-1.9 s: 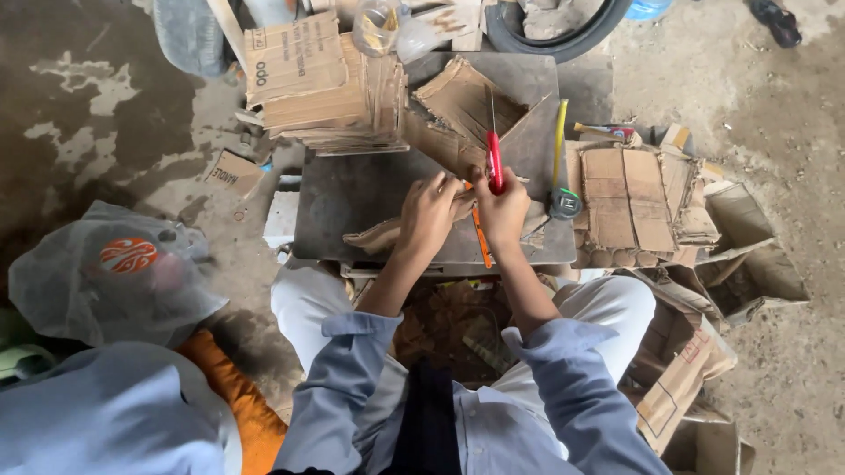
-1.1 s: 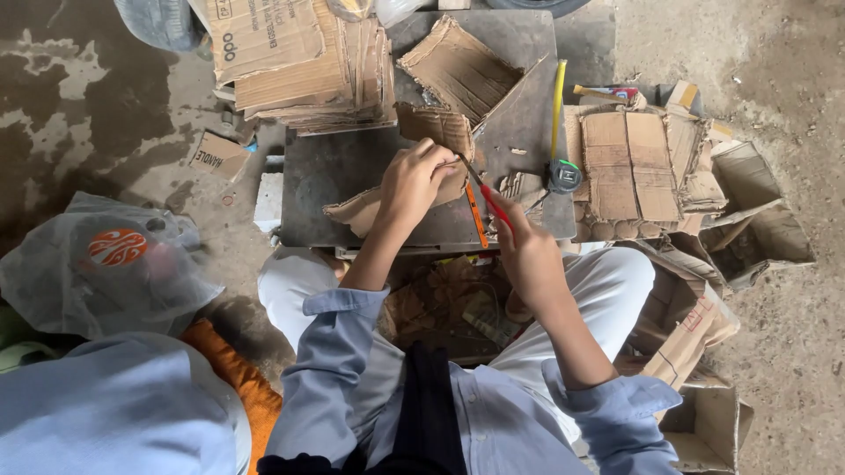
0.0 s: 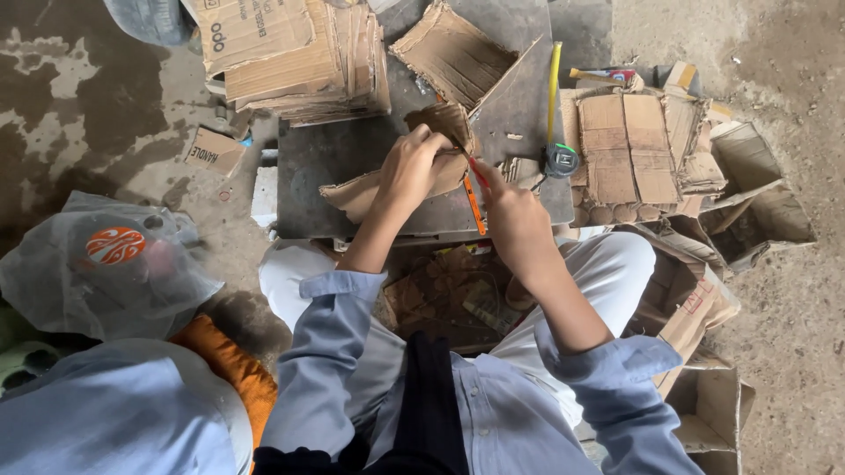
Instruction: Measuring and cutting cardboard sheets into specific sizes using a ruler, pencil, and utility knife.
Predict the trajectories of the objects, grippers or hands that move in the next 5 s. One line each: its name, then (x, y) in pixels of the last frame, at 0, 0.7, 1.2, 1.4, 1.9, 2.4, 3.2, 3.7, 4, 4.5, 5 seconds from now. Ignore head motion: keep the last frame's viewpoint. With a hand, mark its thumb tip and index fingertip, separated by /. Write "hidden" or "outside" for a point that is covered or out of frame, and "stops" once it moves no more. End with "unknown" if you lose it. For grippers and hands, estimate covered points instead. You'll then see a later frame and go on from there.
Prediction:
red utility knife: (478, 173) (474, 170) (478, 169) (471, 162) (474, 169) (470, 172) (471, 179) (466, 174) (471, 181) (473, 176) (472, 189)
right hand: (485, 193)/(477, 169) (482, 189)/(474, 166) (483, 185)/(476, 166) (476, 172)/(469, 159) (480, 185)/(472, 166) (473, 177)/(467, 166) (479, 194)/(471, 173) (475, 187)/(465, 170) (480, 192)/(471, 175) (480, 187)/(472, 172) (477, 199)/(467, 184)

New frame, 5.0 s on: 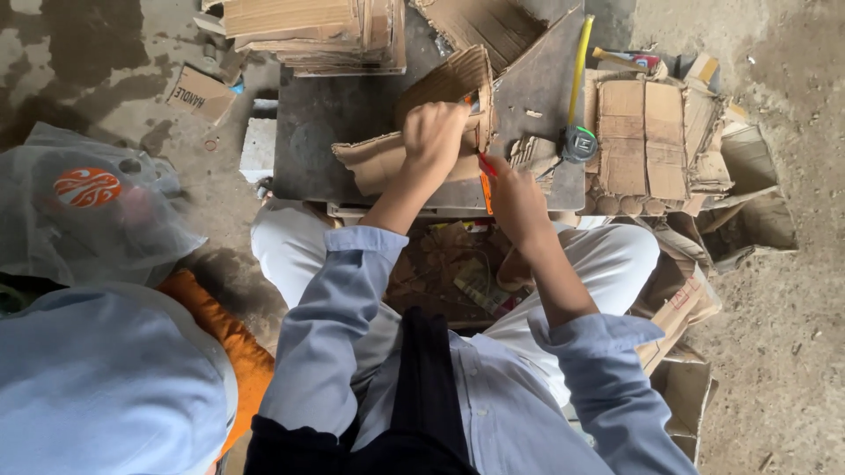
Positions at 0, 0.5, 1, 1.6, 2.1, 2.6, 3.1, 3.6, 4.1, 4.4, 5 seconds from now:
red utility knife: (486, 166) (481, 159) (483, 180) (480, 172) (476, 162) (478, 184) (464, 170) (471, 189) (451, 205) (451, 198) (473, 95)
square corrugated cardboard sheet: (392, 158) (397, 157) (403, 188) (394, 165) (396, 164) (393, 165) (386, 156) (333, 107) (341, 137) stops
L-shaped cardboard strip: (459, 77) (455, 72) (456, 106) (461, 85) (464, 83) (490, 114) (489, 117) (490, 154) (490, 154) (491, 158) (500, 86)
left hand: (454, 122)/(455, 134) (471, 143)/(474, 140) (462, 153)/(466, 162) (459, 151)/(458, 154) (457, 145)/(458, 153) (463, 139)/(455, 140) (459, 138)/(449, 141) (397, 93)/(404, 39) (395, 181)/(398, 147) (391, 189)/(403, 156) (394, 185)/(407, 156)
right hand: (490, 177)/(481, 160) (485, 176)/(479, 160) (485, 190)/(482, 169) (484, 181)/(475, 167) (484, 178)/(477, 164) (487, 211)/(475, 177) (470, 197)/(459, 166) (476, 209)/(472, 181) (443, 227)/(460, 212) (462, 213)/(465, 203) (488, 115)/(488, 105)

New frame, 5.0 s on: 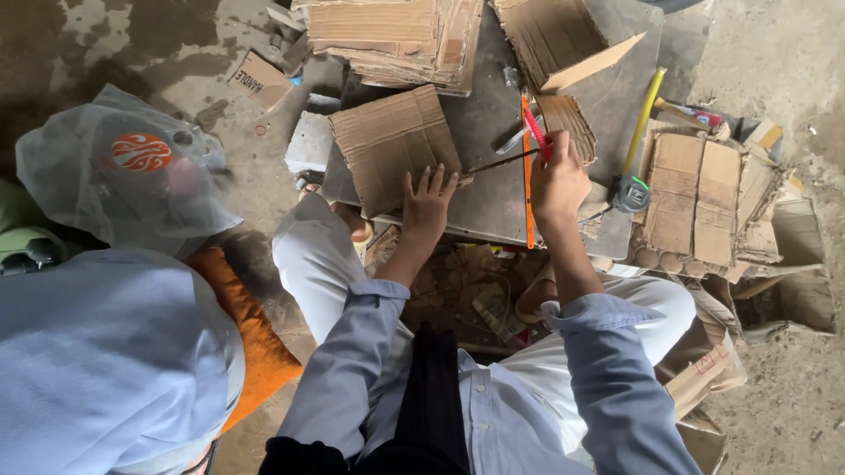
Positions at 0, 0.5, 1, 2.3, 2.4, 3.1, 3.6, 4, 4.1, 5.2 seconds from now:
red utility knife: (535, 131) (546, 162) (613, 137) (481, 215) (482, 216) (487, 192) (499, 200) (497, 194) (492, 193) (469, 190)
L-shaped cardboard strip: (566, 128) (565, 142) (693, 91) (605, 132) stops
left hand: (437, 203)/(455, 177) (443, 199)/(456, 176) (443, 202)/(453, 174) (460, 200)/(458, 173) stops
right hand: (546, 152)/(549, 143) (550, 179)/(556, 169) (595, 163)/(620, 151) (485, 239)/(481, 204) (486, 239)/(482, 205) (474, 195)/(496, 212) (487, 195)/(495, 217) (490, 198)/(494, 209) (487, 200)/(493, 209) (471, 204)/(466, 183)

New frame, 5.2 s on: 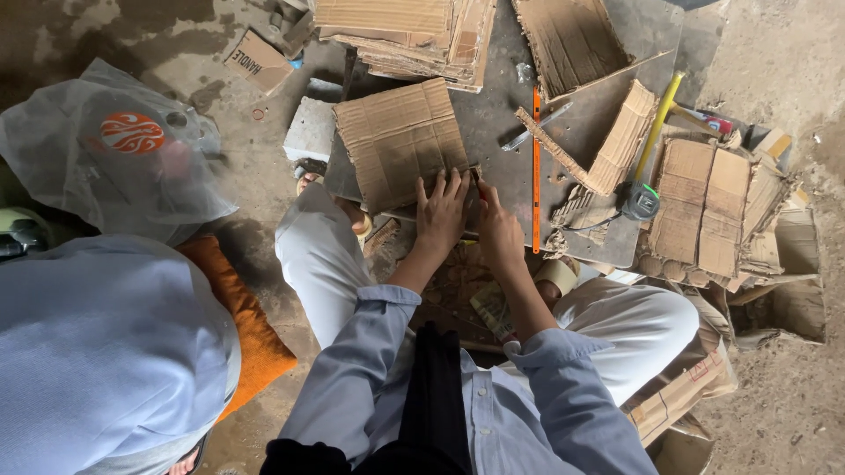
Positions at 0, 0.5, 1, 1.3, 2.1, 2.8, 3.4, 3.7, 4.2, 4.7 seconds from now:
red utility knife: (481, 194) (478, 199) (481, 205) (488, 195) (477, 196) (478, 189) (478, 189) (476, 192) (488, 221) (521, 192)
left hand: (471, 203)/(469, 174) (472, 204)/(467, 176) (470, 208)/(468, 176) (472, 205)/(466, 177) (458, 208)/(466, 176) (471, 209)/(464, 179) (452, 214)/(463, 179) (457, 213)/(464, 178) (468, 205)/(467, 177) (381, 199)/(350, 192)
right hand: (481, 208)/(478, 186) (479, 225)/(477, 189) (489, 245)/(485, 206) (489, 220)/(487, 187) (480, 235)/(479, 190) (477, 219)/(477, 180) (480, 225)/(481, 182) (482, 225)/(479, 183) (491, 258)/(488, 217) (525, 222)/(527, 186)

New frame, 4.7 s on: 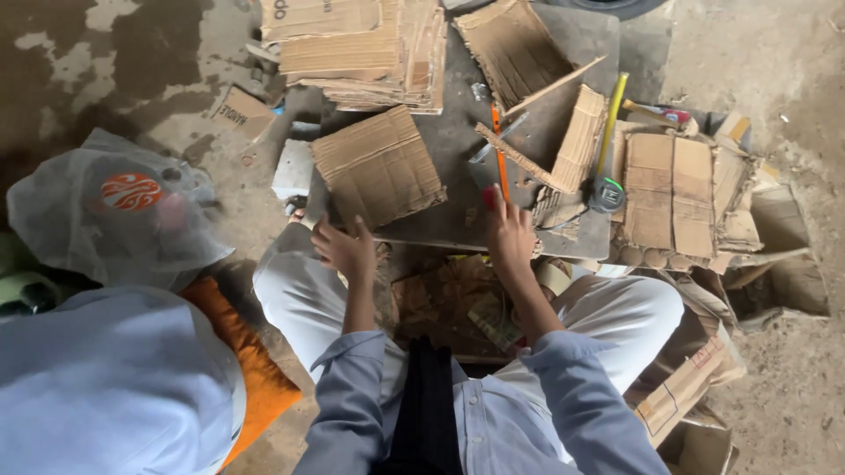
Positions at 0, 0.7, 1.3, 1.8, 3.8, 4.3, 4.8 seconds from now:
square corrugated cardboard sheet: (378, 168) (378, 168) (345, 168) outside hidden hidden hidden
left hand: (358, 221)/(329, 217) (414, 219)/(455, 220) (290, 188)/(288, 184) (283, 11)/(276, 22) (607, 285)/(621, 286) (634, 287)/(675, 277) (517, 260)/(537, 249)
right hand: (497, 225)/(492, 190) (475, 229)/(479, 202) (423, 179)/(425, 176) (375, 13)/outside (636, 335)/(639, 291) (729, 354)/(702, 290) (607, 310)/(613, 275)

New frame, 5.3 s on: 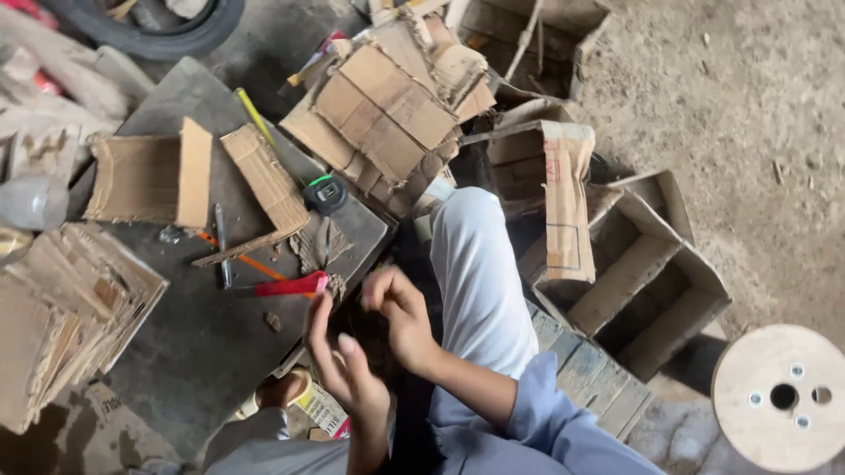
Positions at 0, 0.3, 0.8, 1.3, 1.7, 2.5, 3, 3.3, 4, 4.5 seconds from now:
folded cardboard piece with flaps: (148, 178) (148, 178) (148, 178) (148, 178) (148, 178) (148, 178) (145, 181) (113, 202) (306, 300) (297, 295)
cardboard sheet with tape stripe: (385, 111) (385, 111) (385, 111) (382, 13) (380, 19) (390, 78) stops
left hand: (356, 328)/(341, 292) (332, 323)/(333, 272) (289, 359)/(319, 332) (263, 383)/(286, 361) (249, 398)/(268, 373) (300, 405)/(307, 331) (187, 208)/(173, 213) (76, 247)/(75, 255) outside (227, 444)/(236, 448)
right hand: (375, 304)/(374, 309) (368, 330)/(337, 282) (400, 177)/(416, 178) (406, 53)/(407, 60) (399, 121)/(396, 127) (332, 275)/(310, 281) (395, 229)/(386, 216) (378, 261)/(371, 251) (338, 302)/(337, 300) (361, 269)/(357, 274)

